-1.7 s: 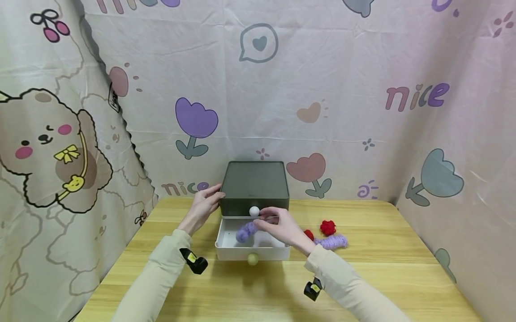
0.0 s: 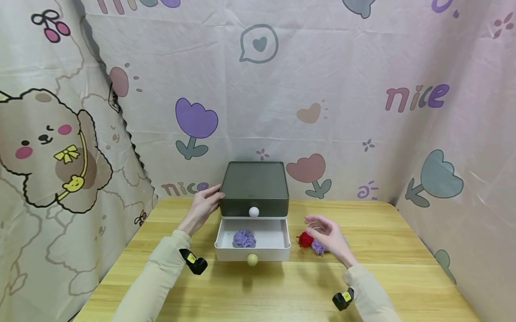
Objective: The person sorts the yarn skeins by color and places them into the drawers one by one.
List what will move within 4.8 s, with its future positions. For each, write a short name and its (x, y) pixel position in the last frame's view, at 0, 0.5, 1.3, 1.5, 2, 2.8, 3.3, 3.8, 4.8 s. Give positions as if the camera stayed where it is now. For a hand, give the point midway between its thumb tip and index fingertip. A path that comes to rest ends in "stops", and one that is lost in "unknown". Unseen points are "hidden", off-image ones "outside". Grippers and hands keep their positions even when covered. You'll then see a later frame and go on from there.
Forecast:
long purple yarn skein: (327, 245) (327, 245) (327, 245) (327, 245) (329, 244) (330, 245) (330, 246) (331, 245) (331, 231)
right hand: (303, 227) (320, 232) (335, 239) (336, 240) (335, 243) (337, 247) (338, 248) (341, 247) (345, 240)

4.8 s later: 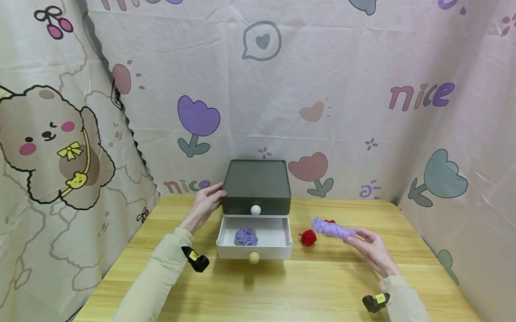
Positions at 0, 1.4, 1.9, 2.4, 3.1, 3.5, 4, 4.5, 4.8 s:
long purple yarn skein: (333, 230) (294, 229) (282, 230) (275, 238) stops
right hand: (347, 239) (306, 234) (289, 233) (282, 230) (279, 239) (280, 235) (286, 230) (291, 231) (282, 243)

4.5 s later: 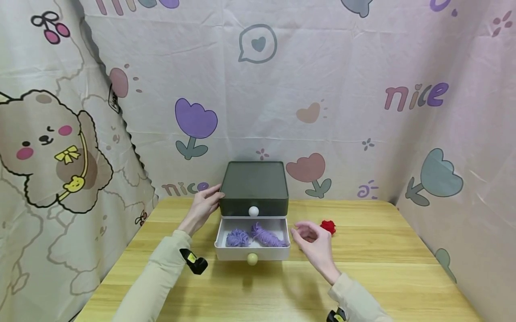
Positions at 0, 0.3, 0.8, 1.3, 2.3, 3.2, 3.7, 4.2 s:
white drawer with yellow knob: (252, 250) (252, 250) (252, 250) (252, 250) (252, 249) (253, 239) (253, 233) (254, 229)
right hand: (289, 232) (280, 243) (259, 258) (249, 263) (247, 264) (248, 249) (248, 243) (249, 238)

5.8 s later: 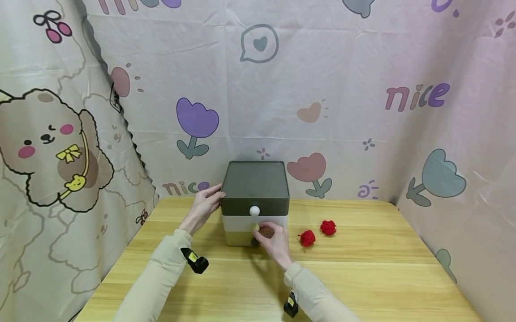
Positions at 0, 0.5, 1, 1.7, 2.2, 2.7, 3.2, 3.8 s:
yellow drawer with dark knob: (255, 239) (255, 239) (255, 239) (255, 240) (255, 240) (254, 243) (254, 248) (252, 255)
right hand: (250, 232) (252, 245) (250, 247) (250, 246) (249, 246) (249, 251) (248, 258) (246, 268)

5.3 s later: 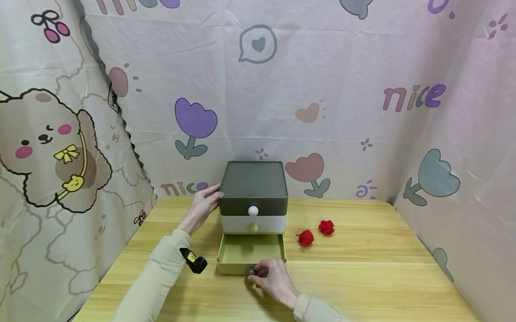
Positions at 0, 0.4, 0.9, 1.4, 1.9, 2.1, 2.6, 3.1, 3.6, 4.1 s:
red yarn ball: (306, 238) (306, 238) (306, 238) (307, 237) (308, 236) (308, 236) (303, 236) (280, 237) (254, 244) (239, 253)
right hand: (246, 279) (253, 272) (279, 250) (300, 240) (301, 239) (303, 239) (298, 237) (273, 240) (246, 247) (242, 246)

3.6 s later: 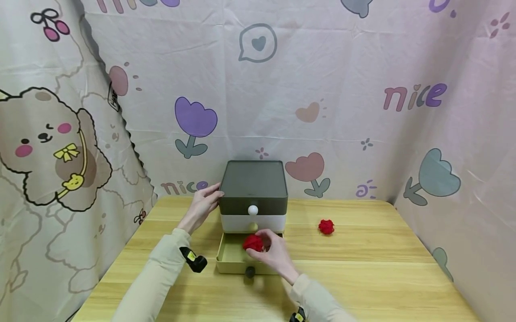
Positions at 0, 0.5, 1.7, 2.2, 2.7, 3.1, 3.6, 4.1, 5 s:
red yarn ball: (253, 243) (239, 253) (232, 254) stops
red yarn ball: (327, 227) (327, 227) (327, 227) (326, 226) (326, 226) (326, 225) (326, 225) (322, 225) (291, 231)
right hand: (246, 246) (241, 245) (315, 227) (324, 226) (323, 225) (323, 225) (323, 227) (318, 226) (286, 233)

